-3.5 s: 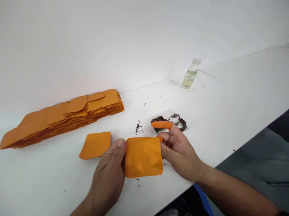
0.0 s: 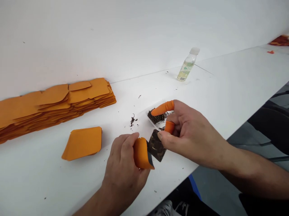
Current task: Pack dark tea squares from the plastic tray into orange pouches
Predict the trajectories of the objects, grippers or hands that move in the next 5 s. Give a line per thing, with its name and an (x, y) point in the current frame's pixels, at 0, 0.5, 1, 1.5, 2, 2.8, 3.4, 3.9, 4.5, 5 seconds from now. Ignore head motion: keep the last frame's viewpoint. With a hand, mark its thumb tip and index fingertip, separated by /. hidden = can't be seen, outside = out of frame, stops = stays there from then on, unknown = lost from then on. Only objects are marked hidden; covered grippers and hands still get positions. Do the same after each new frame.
orange pouch: (143, 154) (142, 150) (142, 153) (140, 154) (141, 158) outside outside outside hidden hidden
dark tea square: (157, 145) (148, 140) hidden hidden hidden hidden hidden hidden hidden hidden
orange pouch: (83, 143) (83, 143) (83, 143) (83, 143) (83, 143) (83, 143) (83, 143) (69, 141) (128, 146) (136, 163)
left hand: (140, 154)/(138, 135) (141, 152)/(136, 130) (142, 153)/(137, 132) (141, 154)/(135, 135) (150, 163)/(138, 137) outside (64, 130)/(46, 134) (62, 138)/(54, 148) (121, 152)/(125, 159) (128, 166)/(133, 170)
right hand: (163, 133)/(155, 118) (155, 135)/(149, 126) (146, 145)/(138, 124) (148, 146)/(131, 131) (144, 145)/(130, 130) unknown

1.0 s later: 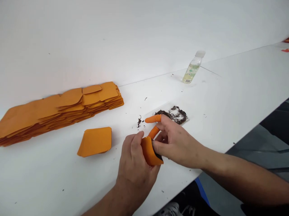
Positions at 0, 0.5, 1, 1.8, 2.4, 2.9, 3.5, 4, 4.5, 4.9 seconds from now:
orange pouch: (151, 151) (149, 153) (150, 156) outside (6, 114) (6, 114) hidden hidden hidden hidden
orange pouch: (96, 141) (96, 141) (96, 141) (96, 141) (96, 141) (85, 138) (139, 144) (146, 160) (136, 142) (140, 157)
left hand: (149, 152)/(146, 132) (148, 154)/(143, 135) (157, 163)/(146, 137) outside (79, 129)/(65, 132) (78, 136)/(71, 145) (132, 149)/(135, 157) (138, 163)/(142, 168) (134, 143)/(135, 160) (128, 147)/(131, 158)
right hand: (154, 145)/(146, 125) (156, 146)/(140, 131) (152, 145)/(139, 130) unknown

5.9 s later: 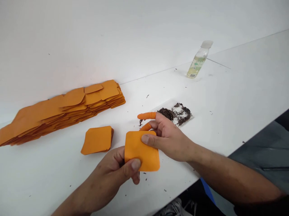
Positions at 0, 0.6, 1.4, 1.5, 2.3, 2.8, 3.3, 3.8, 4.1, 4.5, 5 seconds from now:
orange pouch: (142, 151) (130, 136) (134, 133) (133, 133) (136, 137) (143, 150) (148, 163) (139, 159) (138, 158) (140, 161) (143, 159)
left hand: (139, 159)/(137, 176) (128, 137)/(131, 151) (135, 139)/(140, 159) (134, 138)/(137, 159) (139, 142)/(142, 161) (131, 140)/(131, 153) (146, 165)/(153, 140) (137, 156)/(139, 148) (135, 158)/(137, 147) (139, 157)/(141, 146) (140, 156)/(143, 143)
right hand: (141, 138)/(139, 118) (136, 159)/(137, 121) (138, 150)/(140, 122) (137, 154)/(139, 123) (138, 142)/(140, 123) (141, 159)/(140, 128) (151, 164)/(136, 131) (142, 158)/(138, 127) (168, 111)/(163, 103) (168, 113)/(171, 113) (175, 109)/(171, 104)

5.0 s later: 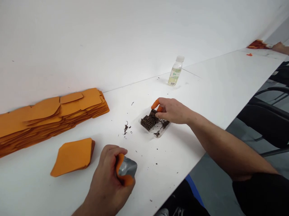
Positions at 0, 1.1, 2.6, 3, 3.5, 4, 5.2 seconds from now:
orange pouch: (126, 170) (114, 166) (90, 179) (81, 189) (91, 177) hidden outside
dark tea square: (154, 114) (127, 160) hidden hidden hidden hidden hidden
left hand: (124, 167)/(126, 153) (125, 165)/(116, 149) (127, 168)/(107, 150) (99, 167)/(97, 175) (89, 166)/(96, 172) unknown
right hand: (158, 115)/(154, 111) (137, 160)/(133, 155) (122, 157)/(116, 164) (115, 156)/(111, 136) (122, 158)/(117, 145) (121, 166)/(112, 148) (120, 160)/(114, 143)

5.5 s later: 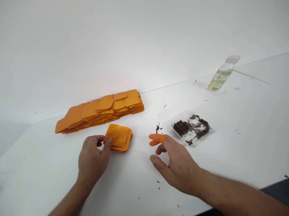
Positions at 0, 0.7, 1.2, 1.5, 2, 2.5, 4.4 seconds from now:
orange pouch: (117, 135) (149, 155) (147, 157) (148, 149) (131, 135) (119, 137) (119, 137)
orange pouch: hidden hidden (144, 178) (140, 169) (127, 198) (130, 165) (163, 164)
left hand: (110, 138)/(104, 141) (138, 144)/(139, 153) (142, 144)/(133, 159) (135, 143)/(132, 160) (125, 167)/(117, 184) (126, 142)/(128, 153) (151, 149)/(153, 161)
right hand: (155, 156)/(151, 140) (160, 146)/(157, 130) (155, 152)/(151, 138) (157, 142)/(155, 134) (139, 132)/(138, 124) (140, 154)/(137, 140) (159, 168)/(162, 141)

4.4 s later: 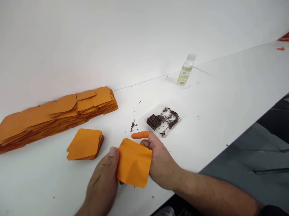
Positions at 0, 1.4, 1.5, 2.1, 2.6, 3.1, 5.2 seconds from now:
orange pouch: (134, 163) (126, 168) (125, 168) (126, 168) (126, 165) (131, 163) (28, 119)
dark tea square: hidden hidden hidden (161, 116) (147, 166) (144, 155) hidden
left hand: (121, 149)/(125, 162) (128, 172)/(125, 152) (127, 170)/(123, 150) (128, 164)/(125, 150) (131, 168)/(123, 148) (131, 168)/(130, 148) (27, 114)/(17, 115)
right hand: (127, 169)/(133, 139) (158, 114)/(154, 104) (159, 114)/(157, 109) (163, 112)/(161, 111) (151, 154)/(146, 137) (153, 143)/(144, 133) (126, 164)/(118, 151)

